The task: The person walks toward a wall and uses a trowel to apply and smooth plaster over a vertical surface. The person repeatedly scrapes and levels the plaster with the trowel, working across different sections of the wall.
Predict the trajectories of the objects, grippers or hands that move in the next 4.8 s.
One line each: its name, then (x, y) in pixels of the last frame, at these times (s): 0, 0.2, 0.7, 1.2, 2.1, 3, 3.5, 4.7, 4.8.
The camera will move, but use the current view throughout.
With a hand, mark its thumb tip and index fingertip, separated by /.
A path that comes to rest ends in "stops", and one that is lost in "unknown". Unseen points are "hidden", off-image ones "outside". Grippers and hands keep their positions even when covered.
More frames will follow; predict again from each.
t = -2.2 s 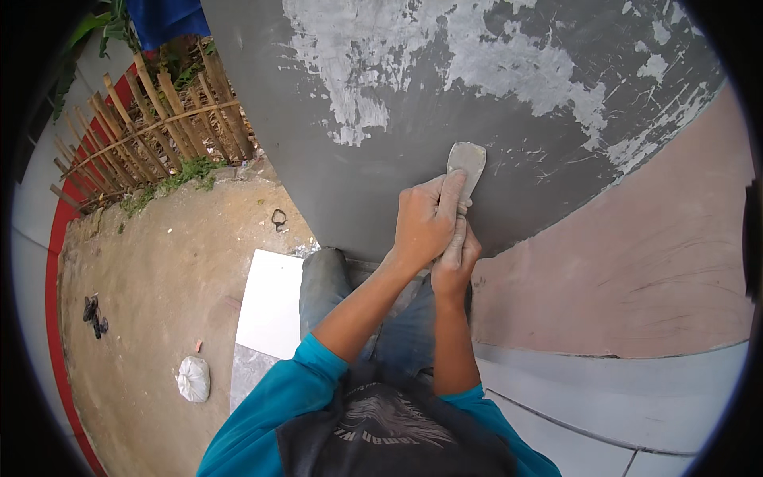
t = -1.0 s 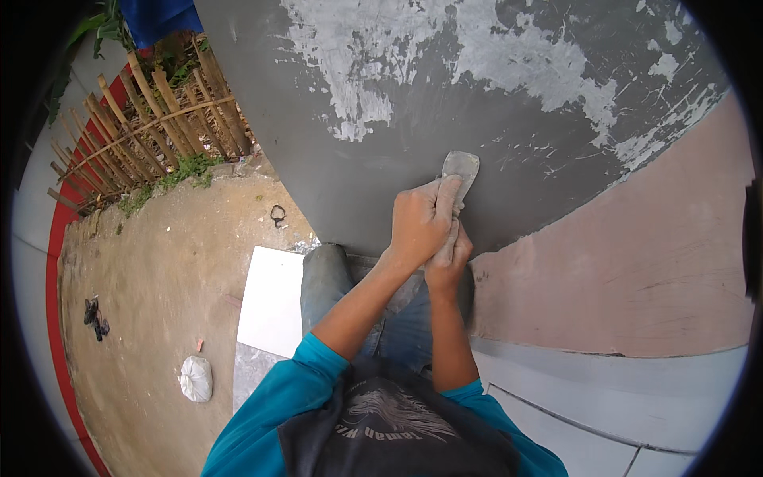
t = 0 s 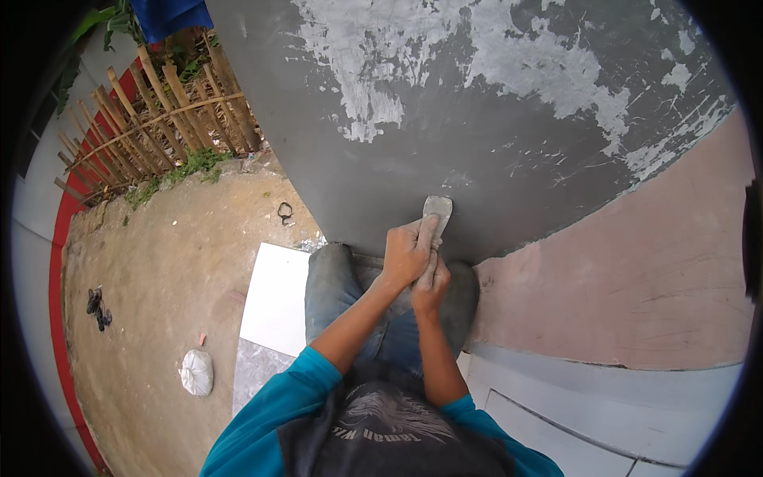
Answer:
metal putty knife: (434, 227) (438, 212) (447, 210) (454, 203) (464, 205) (477, 216) (480, 216) (433, 205) (430, 207)
left hand: (434, 217)/(435, 238) (438, 202)/(440, 222) (443, 202)/(444, 221) (445, 200)/(447, 218) (456, 205)/(452, 218) (472, 215)/(463, 228) (479, 216)/(469, 228) (425, 199)/(431, 218) (423, 199)/(429, 219)
right hand: (431, 252)/(419, 247) (436, 236)/(426, 230) (438, 237)/(432, 230) (445, 234)/(439, 224) (444, 236)/(436, 226) (454, 248)/(440, 242) (461, 244)/(452, 235) (425, 235)/(422, 227) (422, 234)/(421, 226)

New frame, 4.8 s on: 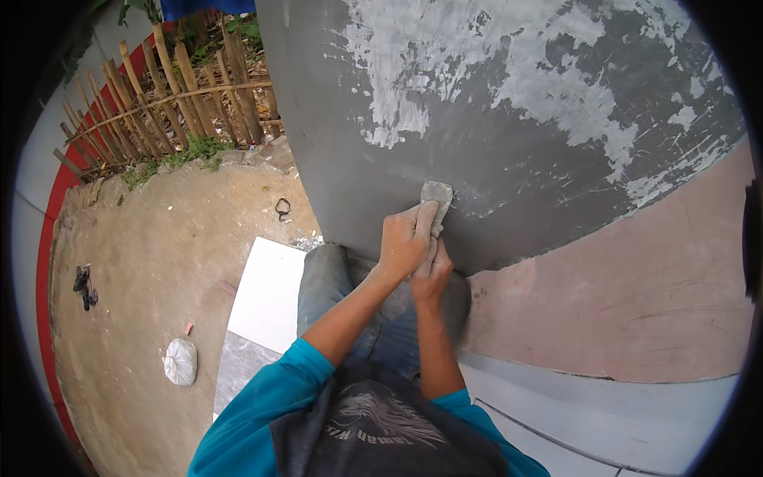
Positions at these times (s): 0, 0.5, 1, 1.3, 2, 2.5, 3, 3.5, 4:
metal putty knife: (434, 216) (421, 233) (432, 220) (462, 238) (462, 237) (466, 236) (461, 235) stops
left hand: (429, 208)/(432, 227) (420, 222)/(423, 243) (429, 209)/(434, 234) (455, 229)/(465, 257) (450, 221)/(471, 248) (452, 221)/(476, 248) (450, 221)/(474, 248) (442, 217)/(469, 243) (439, 218)/(465, 245)
right hand: (424, 242)/(422, 234) (412, 255)/(411, 247) (432, 245)/(426, 244) (461, 265)/(458, 269) (463, 256)/(468, 262) (470, 261)/(475, 262) (467, 260)/(476, 265) (461, 256)/(469, 264) (456, 256)/(466, 262)

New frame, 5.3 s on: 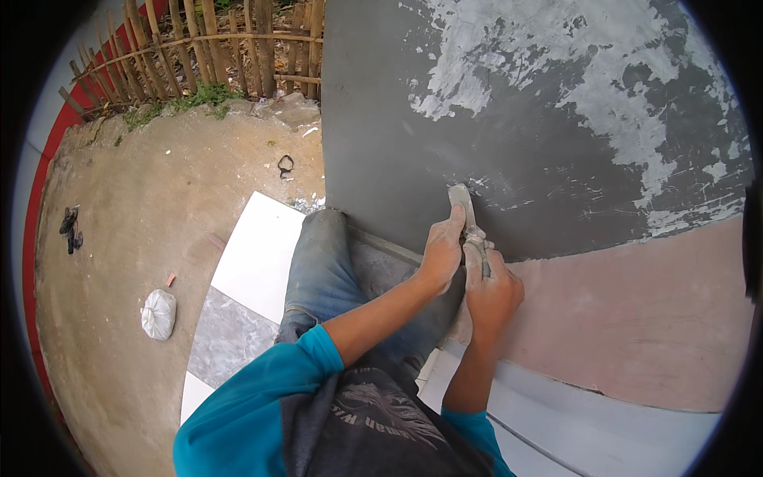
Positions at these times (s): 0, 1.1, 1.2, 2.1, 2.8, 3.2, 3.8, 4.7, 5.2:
metal putty knife: (469, 222) (415, 192) (442, 208) (438, 206) (454, 208) (480, 228) (433, 197) (440, 204) (437, 206)
left hand: (450, 197)/(472, 229) (401, 174)/(427, 203) (425, 186)/(448, 218) (422, 184)/(449, 215) (439, 185)/(465, 217) (468, 201)/(487, 237) (418, 175)/(447, 207) (420, 178)/(443, 211) (422, 182)/(445, 217)
right hand: (465, 241)/(475, 248) (422, 219)/(436, 223) (442, 232)/(453, 236) (439, 231)/(451, 239) (458, 233)/(468, 246) (474, 247)/(483, 255) (437, 222)/(448, 230) (436, 224)/(445, 231) (437, 230)/(445, 236)

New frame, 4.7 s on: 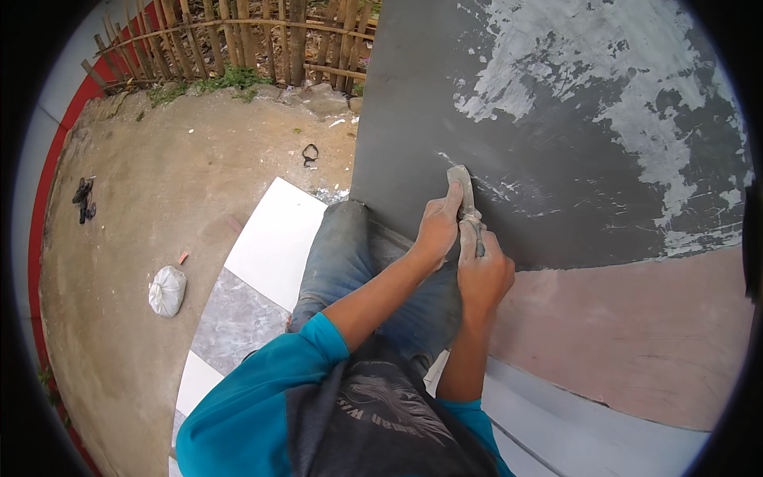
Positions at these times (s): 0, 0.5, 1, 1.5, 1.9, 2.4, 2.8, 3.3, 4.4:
metal putty knife: (467, 205) (465, 207) (440, 191) (444, 197) (440, 193) (458, 210) (454, 205) (435, 184) (455, 205)
left hand: (451, 177)/(470, 213) (452, 182)/(471, 218) (428, 170)/(450, 204) (431, 173)/(451, 208) (429, 170)/(448, 205) (442, 179)/(457, 214) (441, 178)/(458, 214) (419, 160)/(445, 195) (439, 175)/(459, 213)
right hand: (463, 224)/(470, 233) (463, 230)/(469, 237) (443, 218)/(450, 222) (443, 218)/(451, 222) (443, 218)/(450, 224) (455, 225)/(458, 234) (450, 222)/(456, 232) (441, 212)/(451, 223) (452, 231)/(460, 237)

